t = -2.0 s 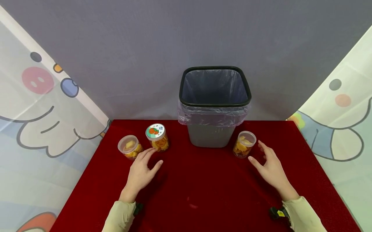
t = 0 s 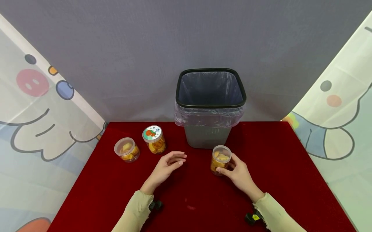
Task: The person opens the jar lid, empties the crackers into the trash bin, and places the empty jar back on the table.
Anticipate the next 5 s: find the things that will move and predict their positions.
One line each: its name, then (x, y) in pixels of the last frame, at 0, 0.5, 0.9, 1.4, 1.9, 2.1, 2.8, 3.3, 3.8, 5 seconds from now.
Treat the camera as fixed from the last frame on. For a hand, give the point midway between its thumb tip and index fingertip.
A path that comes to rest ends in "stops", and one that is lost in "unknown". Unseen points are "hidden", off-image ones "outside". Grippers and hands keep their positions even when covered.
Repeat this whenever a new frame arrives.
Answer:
clear plastic cracker jar: (220, 160) (210, 169) (207, 173) stops
clear round plastic lid: (222, 153) (211, 164) (208, 168) (207, 170) stops
left hand: (182, 161) (196, 166) (204, 170) (208, 174) (209, 173) (209, 173) (207, 173) (205, 172) (202, 169) (205, 172)
right hand: (221, 163) (210, 172) (208, 176) (206, 179) stops

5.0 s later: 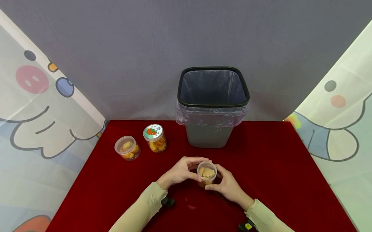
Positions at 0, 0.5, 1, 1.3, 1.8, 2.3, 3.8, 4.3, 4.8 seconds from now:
left hand: (206, 172) (206, 173) (206, 173) (205, 173) (202, 172) (198, 166) (207, 172) stops

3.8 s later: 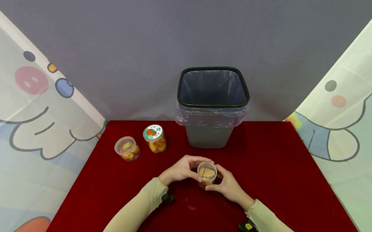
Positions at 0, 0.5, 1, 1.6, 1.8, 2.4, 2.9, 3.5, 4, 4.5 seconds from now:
left hand: (207, 173) (207, 174) (207, 174) (207, 174) (207, 173) (202, 167) (206, 171) (207, 173) stops

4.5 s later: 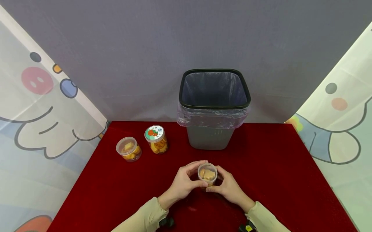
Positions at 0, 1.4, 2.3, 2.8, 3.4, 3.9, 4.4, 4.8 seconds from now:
left hand: (207, 175) (202, 169) (206, 173) (207, 173) (205, 174) (206, 175) (203, 172) (201, 165)

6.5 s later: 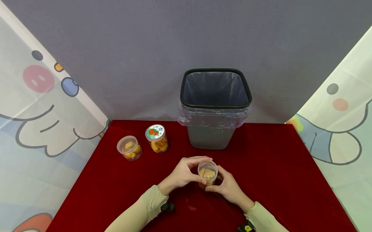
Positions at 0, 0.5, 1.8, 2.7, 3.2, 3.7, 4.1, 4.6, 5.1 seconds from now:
clear round plastic lid: (208, 170) (200, 164) (179, 162) stops
left hand: (209, 173) (201, 167) (178, 162) (177, 162) (175, 156) (173, 135) (176, 116) (182, 98) (186, 93)

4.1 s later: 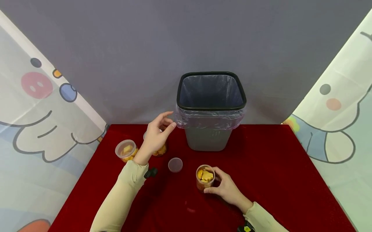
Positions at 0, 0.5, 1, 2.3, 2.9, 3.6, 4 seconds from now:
clear plastic cracker jar: (205, 178) (205, 178) (205, 178) (243, 151) (264, 121) (269, 83) (260, 72)
left hand: (172, 118) (178, 100) (181, 96) stops

